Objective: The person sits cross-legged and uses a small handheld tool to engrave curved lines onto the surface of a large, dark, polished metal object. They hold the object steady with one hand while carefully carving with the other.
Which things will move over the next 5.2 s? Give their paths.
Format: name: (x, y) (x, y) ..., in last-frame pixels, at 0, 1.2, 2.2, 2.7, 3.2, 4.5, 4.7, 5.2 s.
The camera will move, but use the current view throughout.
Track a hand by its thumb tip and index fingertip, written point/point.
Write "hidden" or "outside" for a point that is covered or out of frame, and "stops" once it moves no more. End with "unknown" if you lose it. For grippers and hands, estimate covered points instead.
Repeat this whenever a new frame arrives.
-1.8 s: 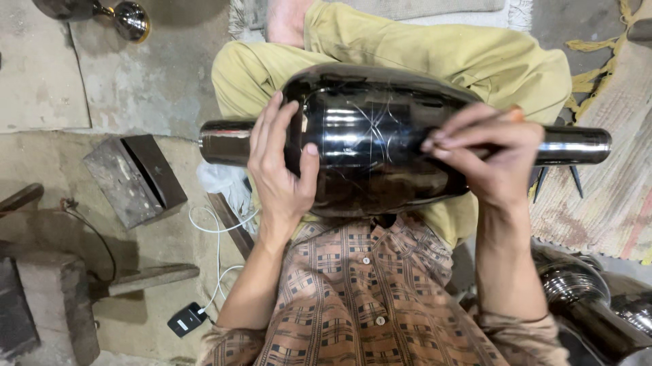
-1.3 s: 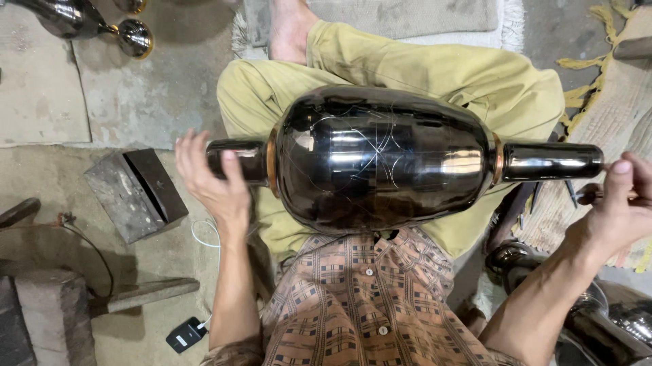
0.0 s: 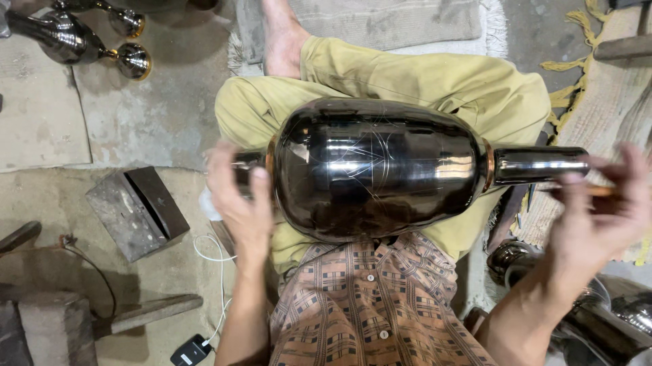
large dark polished metal vase: (380, 169) (378, 161) (377, 159) (375, 159) (376, 160) (372, 164) (371, 164) (367, 162)
orange-handled engraving tool: (585, 190) (451, 167) (449, 166) (445, 165) (443, 165) (434, 160) (434, 156) (430, 152)
left hand: (260, 169)/(235, 146) (325, 183)/(297, 147) (323, 183)/(297, 145) (321, 182)/(297, 143) (321, 181)/(295, 142) (316, 179)/(290, 142) stops
right hand: (565, 178)/(601, 160) (409, 157)/(419, 151) (407, 155)/(415, 152) (402, 159)/(406, 155) (400, 161)/(404, 157) (389, 163)/(393, 163) (391, 160)/(394, 160) (392, 160)/(392, 158)

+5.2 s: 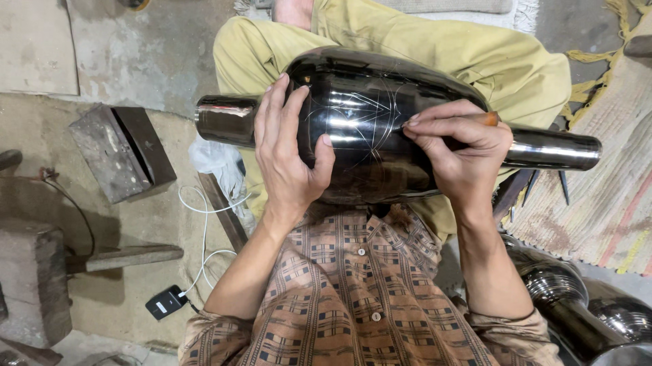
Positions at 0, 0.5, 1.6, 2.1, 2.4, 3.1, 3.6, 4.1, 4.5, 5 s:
orange-handled engraving tool: (456, 122) (453, 119) (452, 116) (450, 112) stops
right hand: (412, 127)/(413, 124) (408, 131)/(411, 128) (406, 131)/(409, 128) (408, 132)/(411, 130) (408, 132)/(412, 127) (413, 139)/(414, 136) (413, 138)/(414, 136) (415, 140)/(415, 137) (412, 134)/(411, 129) (416, 141)/(415, 136)

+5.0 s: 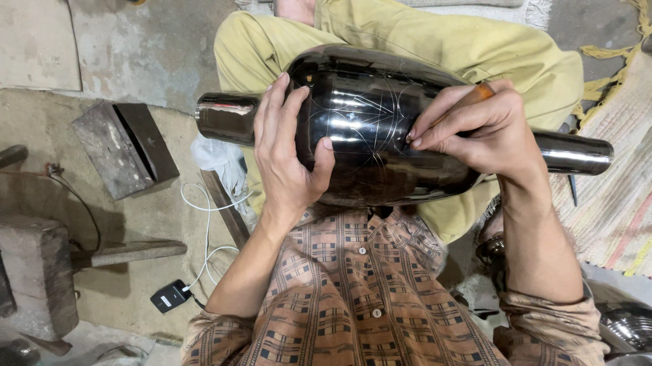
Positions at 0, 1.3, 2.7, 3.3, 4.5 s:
large dark polished metal vase: (388, 126) (392, 136) (398, 140) (394, 130) (393, 129)
orange-handled engraving tool: (455, 112) (488, 179) (484, 138) (482, 136) (474, 135)
left hand: (325, 137)/(301, 88) (224, 125)/(210, 97) (344, 159)/(311, 105) (340, 157)/(310, 104) (337, 155)/(310, 103)
right hand: (422, 143)/(421, 139) (445, 166)/(454, 167) (437, 119)/(448, 114) (437, 118)/(447, 114) (426, 119)/(434, 118)

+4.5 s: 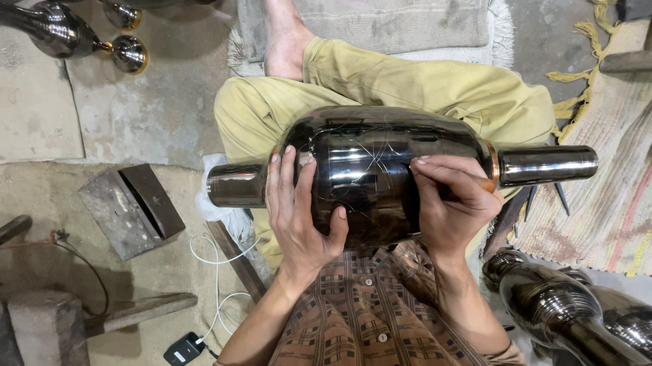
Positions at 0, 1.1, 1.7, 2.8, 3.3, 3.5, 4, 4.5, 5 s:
orange-handled engraving tool: (458, 176) (456, 169) (450, 169) (447, 165) (445, 164) (446, 161) (445, 162) stops
left hand: (338, 203)/(308, 160) (334, 202)/(307, 159) (334, 201)/(305, 158) (330, 197)/(302, 154) (331, 196)/(300, 152) stops
right hand: (413, 164)/(421, 163) (409, 166)/(413, 161) (405, 166)/(408, 163) (403, 168)/(406, 166) (401, 170)/(404, 169) (404, 168)/(405, 167) (401, 165)/(404, 166) (400, 171)/(404, 170) (399, 175)/(402, 172)

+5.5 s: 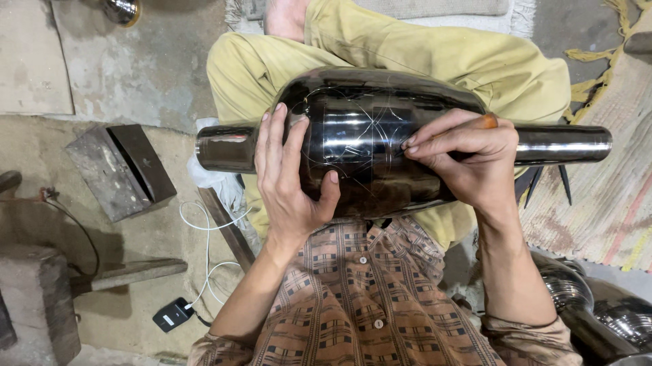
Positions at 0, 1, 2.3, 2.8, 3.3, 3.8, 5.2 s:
orange-handled engraving tool: (456, 132) (466, 138) (471, 162) (462, 155) (460, 154) (459, 153) (452, 144)
left hand: (331, 167)/(299, 117) (334, 172)/(299, 122) (199, 137)/(216, 147) (303, 189)/(267, 141) (315, 189)/(282, 142) (314, 187)/(283, 140) (310, 183)/(283, 137)
right hand: (407, 153)/(413, 148) (422, 153)/(428, 153) (420, 153)/(432, 146) (412, 143)/(419, 141) (414, 139)/(419, 139) (413, 137)/(418, 137) (404, 142)/(409, 140)

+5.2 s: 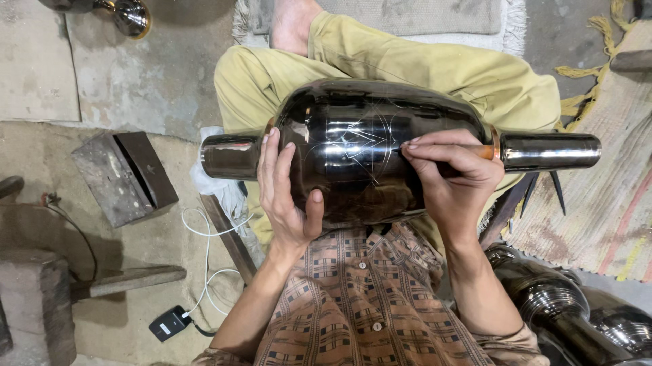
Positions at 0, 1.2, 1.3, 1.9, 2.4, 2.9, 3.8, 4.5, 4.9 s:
orange-handled engraving tool: (454, 150) (448, 144) (447, 143) (444, 142) (443, 139) (441, 137) (438, 131) (435, 130) (433, 130)
right hand: (407, 148)/(413, 146) (403, 154)/(406, 154) (403, 153)/(406, 153) (402, 162)/(405, 160) (410, 162)/(407, 161) (411, 163)/(410, 161) (413, 162)/(413, 162) (422, 160)/(416, 168) (421, 162)/(417, 171)

